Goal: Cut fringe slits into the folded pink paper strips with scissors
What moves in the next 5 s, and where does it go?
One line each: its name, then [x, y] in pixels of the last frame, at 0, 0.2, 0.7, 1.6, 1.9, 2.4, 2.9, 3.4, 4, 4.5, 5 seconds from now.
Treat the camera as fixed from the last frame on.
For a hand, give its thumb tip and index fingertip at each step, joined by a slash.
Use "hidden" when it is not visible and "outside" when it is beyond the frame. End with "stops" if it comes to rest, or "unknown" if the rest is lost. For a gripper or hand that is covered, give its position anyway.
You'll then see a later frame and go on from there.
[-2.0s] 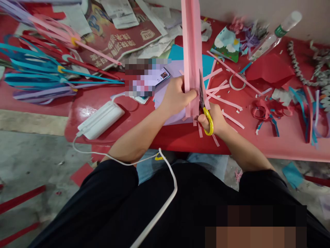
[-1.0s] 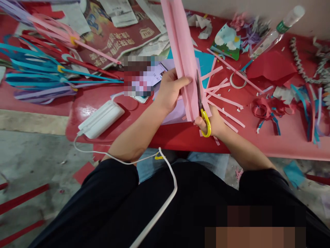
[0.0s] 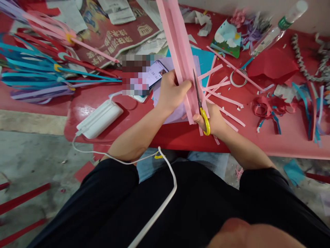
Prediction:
folded pink paper sheet: [180, 56] [181, 57] [181, 58] [182, 58] [185, 60] [190, 63] [187, 64] [183, 68] [187, 77] [186, 78] [182, 77]
left hand: [191, 81]/[181, 86] [193, 82]/[180, 87] [188, 87]/[180, 89] [192, 80]/[184, 86] [194, 85]/[184, 90] [197, 92]/[186, 96] [196, 86]/[190, 88] [197, 73]/[187, 77] [196, 85]/[186, 86] [196, 84]/[186, 86] [187, 75]/[184, 76]
right hand: [190, 118]/[204, 116] [191, 117]/[204, 115] [190, 116]/[205, 113] [194, 123]/[205, 115] [194, 123]/[204, 114] [195, 115]/[209, 112] [197, 114]/[209, 112] [191, 122]/[202, 115] [192, 117]/[197, 111] [193, 114]/[203, 112] [188, 123]/[195, 113]

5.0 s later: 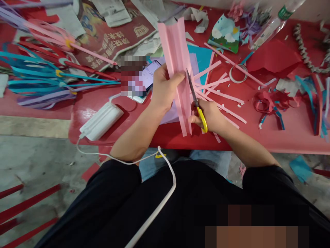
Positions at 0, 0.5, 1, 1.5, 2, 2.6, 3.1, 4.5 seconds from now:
yellow-handled scissors: [197, 105] [200, 104] [200, 105] [200, 106] [200, 105] [202, 104] [198, 108] [205, 102]
folded pink paper sheet: [179, 76] [184, 82] [183, 84] [181, 85] [185, 89] [187, 90] [186, 95] [193, 110]
left hand: [184, 73]/[181, 75] [190, 79]/[182, 81] [189, 80]/[182, 82] [186, 69]/[181, 76] [190, 76]/[180, 88] [191, 78]/[182, 87] [187, 68]/[177, 77] [198, 80]/[185, 92]
right hand: [187, 122]/[194, 111] [189, 120]/[195, 109] [191, 114]/[202, 111] [191, 115]/[200, 112] [192, 121]/[199, 111] [195, 114]/[201, 111] [192, 126]/[193, 113] [191, 107]/[203, 109]

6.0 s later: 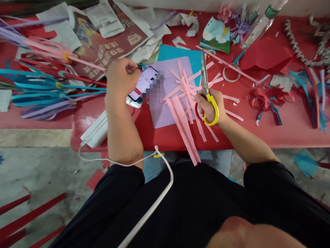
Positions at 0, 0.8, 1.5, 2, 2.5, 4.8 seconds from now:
yellow-handled scissors: [207, 94] [202, 98] [200, 99] [198, 101] [195, 102] hidden
left hand: [144, 71]/[138, 67] [145, 81]/[143, 72] [139, 82]/[142, 72] [138, 76]/[140, 69] [175, 102]/[173, 96] [135, 87]/[139, 80]
right hand: [191, 95]/[198, 102] [187, 101]/[193, 105] [185, 103]/[194, 107] [185, 106]/[192, 109] [186, 108]/[191, 109] unknown

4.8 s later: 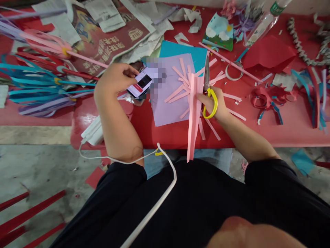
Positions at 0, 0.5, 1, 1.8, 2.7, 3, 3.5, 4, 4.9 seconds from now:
yellow-handled scissors: hidden hidden [207, 89] [207, 90] [206, 91] [206, 91] [212, 86] [218, 81] [238, 77]
folded pink paper sheet: hidden hidden [193, 117] [193, 117] [193, 118] [192, 118] [196, 113] [202, 108] [220, 81]
left hand: [136, 84]/[140, 77] [136, 85]/[140, 77] [136, 84]/[141, 76] [143, 85]/[138, 76] [138, 84]/[138, 76] [152, 80]/[139, 76] [163, 58]/[155, 65] [196, 99]/[206, 95] [191, 83]/[191, 75]

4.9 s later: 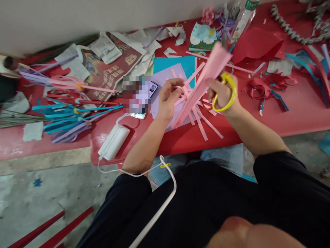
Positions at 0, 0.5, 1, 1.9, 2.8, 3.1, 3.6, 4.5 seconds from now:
yellow-handled scissors: [224, 74] [202, 109] [196, 101] [190, 112] [192, 107] stops
folded pink paper sheet: [203, 83] [190, 98] [138, 58] [135, 53] [142, 56] [143, 56] stops
left hand: [181, 89]/[181, 82] [194, 92]/[192, 100] [152, 69]/[154, 77] [149, 67]/[157, 77] [163, 74]/[160, 74] [164, 76]/[163, 76] stops
right hand: [203, 78]/[209, 87] [197, 109]/[192, 100] [192, 108]/[185, 106] [182, 120]/[185, 122] [187, 111]/[184, 116] [187, 110]/[184, 115] [187, 108]/[186, 115] [186, 109]/[187, 117]

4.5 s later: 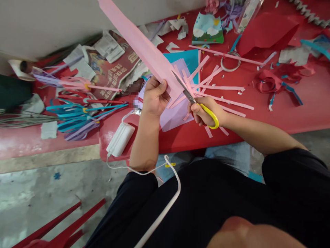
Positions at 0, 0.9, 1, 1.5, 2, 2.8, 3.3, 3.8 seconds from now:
folded pink paper sheet: [145, 50] [152, 51] [153, 51] [157, 51] [158, 52] [158, 55] [165, 58] [167, 59]
left hand: [167, 73]/[166, 73] [174, 78]/[173, 79] [174, 79]/[174, 79] [177, 80]/[175, 82] [180, 83]/[178, 85] [168, 70]/[173, 80] [180, 80]/[181, 85] [183, 83]/[181, 85]
right hand: [189, 106]/[190, 113] [194, 112]/[190, 115] [194, 110]/[191, 114] [193, 105]/[192, 113] [191, 103]/[192, 112] [191, 116]/[187, 116] [190, 109]/[191, 113] [188, 111]/[190, 113]

